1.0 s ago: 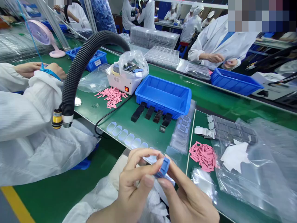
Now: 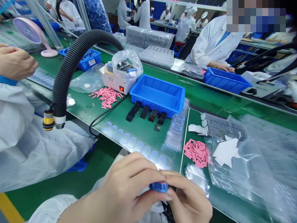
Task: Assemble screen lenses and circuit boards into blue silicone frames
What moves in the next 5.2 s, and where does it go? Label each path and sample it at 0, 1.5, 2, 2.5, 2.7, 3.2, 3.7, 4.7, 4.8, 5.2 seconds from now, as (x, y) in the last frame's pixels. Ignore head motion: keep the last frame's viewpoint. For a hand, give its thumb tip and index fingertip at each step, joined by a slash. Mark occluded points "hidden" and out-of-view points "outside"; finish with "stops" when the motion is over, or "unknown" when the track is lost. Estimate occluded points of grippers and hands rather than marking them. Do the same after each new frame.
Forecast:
blue silicone frame: (159, 186) (160, 186) (159, 191) (151, 184) (151, 183) (155, 181) (159, 186) (161, 184) (161, 184) (157, 183)
left hand: (168, 195)/(166, 183) (152, 184)/(159, 184) (155, 190)/(156, 186) (150, 190)/(151, 185) (150, 188)/(150, 186) (155, 188)/(154, 180) (162, 193)/(160, 180) (155, 185)/(159, 176) (155, 184)/(160, 177) (151, 183)/(158, 175)
right hand: (163, 185)/(160, 184) (158, 188)/(164, 177) (168, 191)/(165, 185) (160, 189)/(156, 180) (162, 189)/(157, 183) (157, 183)/(159, 173) (156, 183)/(163, 179) (162, 186)/(166, 181) (161, 186)/(166, 184) (163, 187)/(163, 183)

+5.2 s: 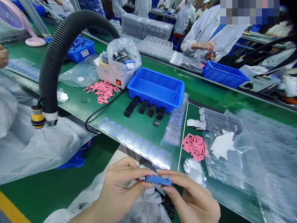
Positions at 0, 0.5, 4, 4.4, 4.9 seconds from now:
blue silicone frame: (158, 180) (158, 186) hidden (182, 185) (182, 186)
green circuit board: hidden hidden (203, 180) (208, 193) (193, 189)
left hand: (152, 181)/(159, 173) (153, 187)/(158, 177) unknown
right hand: (163, 183)/(164, 180) (165, 184)/(168, 177) (206, 190)/(213, 173) (210, 203)/(211, 182) (205, 205)/(194, 182)

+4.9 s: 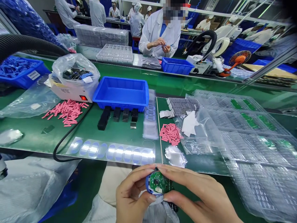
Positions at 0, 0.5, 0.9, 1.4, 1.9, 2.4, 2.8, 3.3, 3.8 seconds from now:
blue silicone frame: hidden hidden hidden hidden hidden (155, 158) (158, 160) (159, 146) hidden
left hand: (156, 197)/(150, 172) (157, 200)/(151, 174) (158, 193)/(150, 175) (154, 181)/(154, 173) (155, 184)/(159, 168) (151, 178)/(156, 166) (158, 184)/(156, 164) (161, 185)/(159, 166) (162, 185)/(164, 168)
right hand: (169, 193)/(161, 175) (167, 196)/(159, 177) (169, 187)/(161, 178) (168, 195)/(163, 173) (167, 179)/(160, 172) (168, 180)/(160, 172) (166, 174)/(161, 169) (170, 189)/(165, 168) (172, 190)/(169, 170)

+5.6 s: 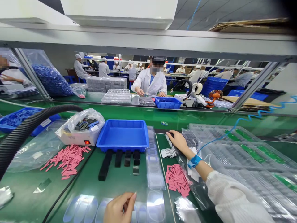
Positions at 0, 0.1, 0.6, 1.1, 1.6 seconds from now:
right hand: (167, 134)/(168, 132) (167, 133)/(169, 132) (170, 158)/(167, 155) (179, 208)/(173, 205) outside/(138, 195)

